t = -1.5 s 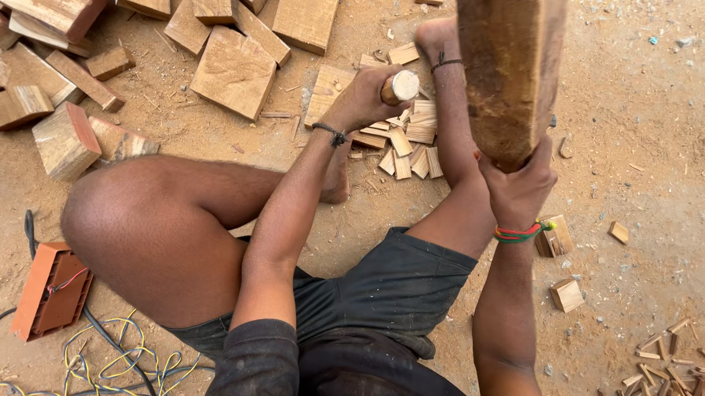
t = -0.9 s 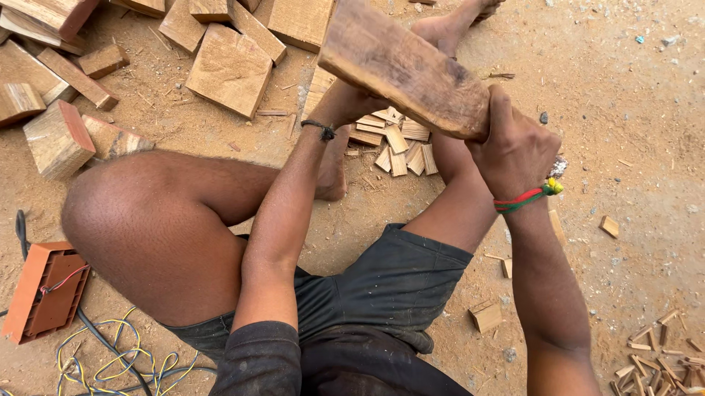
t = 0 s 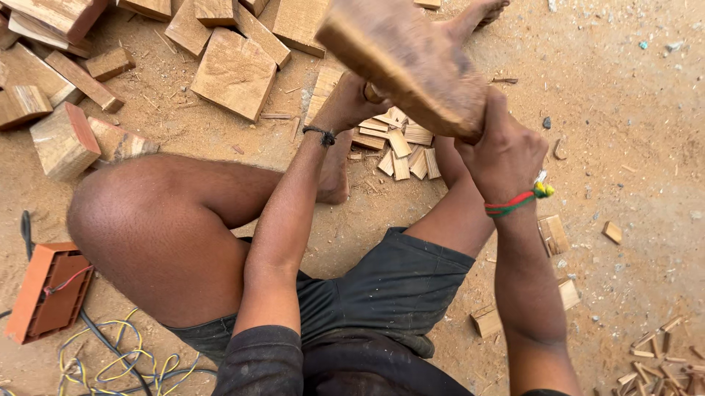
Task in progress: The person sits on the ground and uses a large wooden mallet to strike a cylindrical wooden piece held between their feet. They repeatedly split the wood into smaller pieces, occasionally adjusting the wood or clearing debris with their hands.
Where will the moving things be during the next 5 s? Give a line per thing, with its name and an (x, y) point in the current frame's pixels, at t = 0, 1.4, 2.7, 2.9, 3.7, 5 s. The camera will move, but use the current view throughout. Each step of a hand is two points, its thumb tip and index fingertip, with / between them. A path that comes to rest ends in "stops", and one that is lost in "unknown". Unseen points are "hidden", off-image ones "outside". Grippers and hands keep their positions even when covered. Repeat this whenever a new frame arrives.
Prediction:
large wooden mallet: (424, 79) (399, 80) (392, 79) (395, 73) (438, 89) (494, 271)
wide chisel with wooden handle: (370, 92) hidden hidden hidden (361, 90) (450, 63)
left hand: (388, 105)/(384, 92) (386, 114)/(384, 90) (382, 116)/(378, 106) (386, 119)/(379, 107) (382, 100)/(373, 87) (462, 97)/(463, 61)
right hand: (460, 132)/(489, 95) (427, 142)/(456, 106) (423, 140)/(454, 101) (422, 135)/(453, 97) (438, 149)/(470, 128) (461, 289)/(473, 309)

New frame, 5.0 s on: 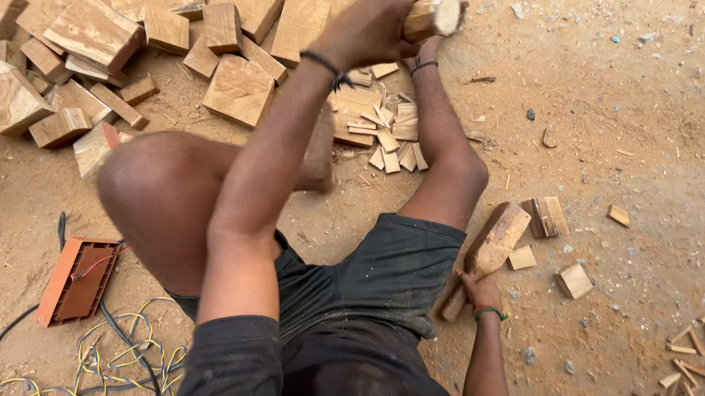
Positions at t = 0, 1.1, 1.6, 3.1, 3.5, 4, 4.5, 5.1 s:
large wooden mallet: (490, 251) (487, 193) stops
wide chisel with wooden handle: (405, 22) (176, 35) (198, 10) (186, 50) (184, 70) (188, 64) (172, 47) (183, 37)
bunch of thin split wood sticks: (363, 126) (363, 126) (363, 126) (339, 122) (316, 97) (339, 124) (387, 129) (518, 199)
left hand: (421, 53)/(417, 19) (223, 71)/(225, 49) (247, 59)/(248, 37) (225, 78)/(238, 60) (218, 98)/(228, 82) (223, 91)/(232, 76) (217, 74)/(216, 61) (212, 69)/(206, 47)
right hand: (457, 268)/(472, 290) (390, 87)/(402, 60) (403, 93)/(411, 90) (338, 119)/(339, 102) (315, 90)/(315, 79) (331, 122)/(343, 116) (376, 111)/(366, 114) (491, 186)/(493, 197)

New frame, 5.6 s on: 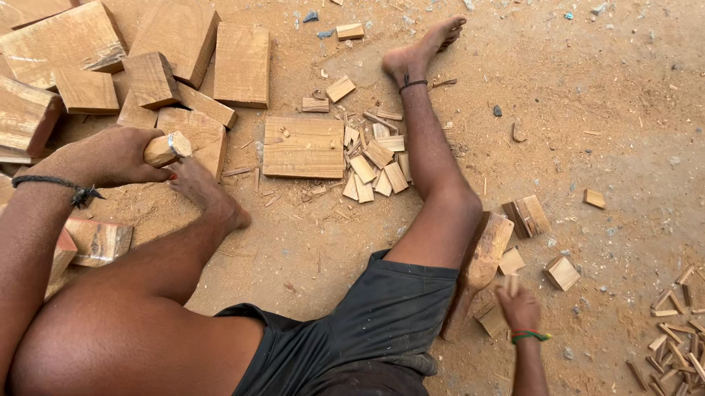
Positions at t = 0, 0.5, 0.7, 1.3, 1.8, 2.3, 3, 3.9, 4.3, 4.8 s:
wide chisel with wooden handle: (134, 156) (123, 153) (138, 162) (129, 164) (120, 156) (131, 157) (201, 120) (184, 139) (172, 108) (199, 63)
small flat wood piece: hidden hidden hidden hidden (381, 166) (366, 159) (360, 139) (305, 129) (315, 126) (315, 126)
left hand: (173, 184)/(163, 160) (166, 181)/(154, 153) (179, 183)/(170, 157) (182, 183)/(179, 160) (161, 178)/(151, 149) (179, 175)/(172, 144) (243, 145)/(242, 120) (224, 160)/(226, 140) (221, 133)/(219, 113) (234, 88)/(219, 54)
right hand: (502, 284)/(512, 299) (652, 253)/(662, 258) (515, 169)/(521, 167) (352, 167)/(365, 157) (376, 158)/(380, 159) (368, 159)/(375, 154) (365, 141)/(363, 132) (312, 130)/(306, 122) (338, 119)/(338, 109) (501, 232)/(510, 240)

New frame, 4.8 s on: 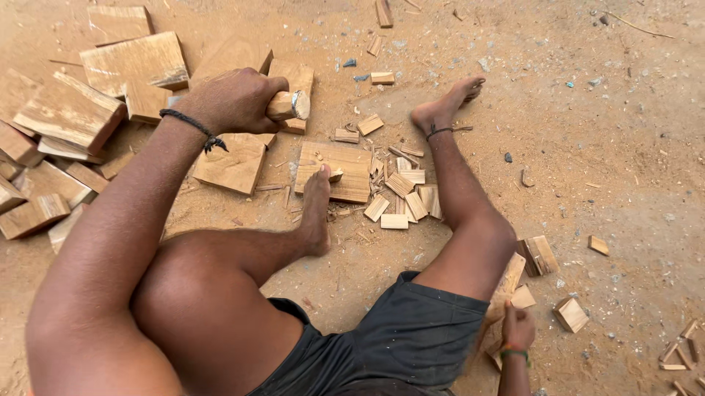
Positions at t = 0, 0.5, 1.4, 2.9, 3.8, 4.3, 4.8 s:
large wooden mallet: (504, 290) hidden hidden (448, 211) (422, 213) (418, 215) (416, 214)
wide chisel with wooden handle: (256, 107) (322, 72) (382, 151) (357, 125) (362, 129) (369, 132) (369, 132)
left hand: (280, 131)/(273, 102) (352, 98)/(348, 63) (403, 161)/(398, 138) (379, 126)/(369, 112) (389, 131)/(376, 119) (396, 135)/(383, 120) (394, 137)/(381, 123)
right hand: (503, 296)/(511, 306) (412, 264)/(411, 265) (342, 241)/(304, 255) (428, 245)/(428, 246) (407, 223)/(404, 228) stops

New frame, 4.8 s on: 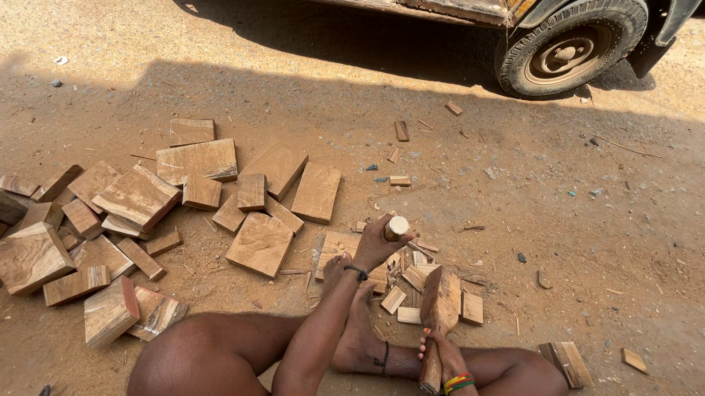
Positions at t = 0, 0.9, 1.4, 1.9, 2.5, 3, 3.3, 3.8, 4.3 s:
right hand: (426, 327)/(424, 333) (435, 326)/(430, 330) (443, 331)/(432, 329) (432, 337)/(428, 339) (430, 340)/(428, 343) (428, 340)/(425, 342) (421, 342)/(423, 346) (424, 341)/(424, 346) (428, 342)/(427, 348)

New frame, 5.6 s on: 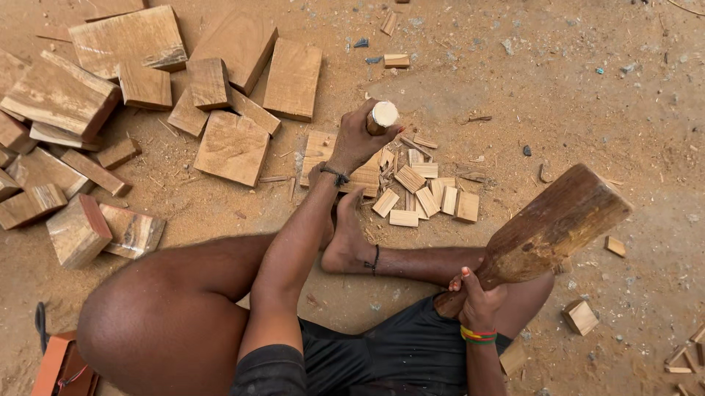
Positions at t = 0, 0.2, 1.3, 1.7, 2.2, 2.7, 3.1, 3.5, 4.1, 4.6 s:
large wooden mallet: (540, 236) (538, 240) (522, 238) (554, 184) (440, 154) (535, 116) (523, 104) (467, 125) (420, 148) (445, 183)
wide chisel with wooden handle: (374, 123) (373, 123) (361, 134) (380, 146) (377, 144) (388, 142) (379, 141) (384, 134) (381, 136) (378, 137)
left hand: (402, 132)/(388, 115) (399, 133)/(386, 109) (384, 144)/(377, 125) (397, 161)/(398, 138) (394, 157)/(394, 136) (405, 155)/(401, 138) (398, 155)/(393, 139) (401, 146)/(400, 118) (386, 153)/(382, 133) (398, 149)/(391, 128)
right hand: (465, 272)/(479, 265) (464, 272)/(476, 268) (459, 264)/(471, 262) (481, 225)/(493, 228) (463, 204)/(488, 192) (510, 185)/(537, 166) (493, 179)/(521, 161) (483, 189)/(510, 177) (458, 199)/(477, 183) (427, 226)/(427, 224)

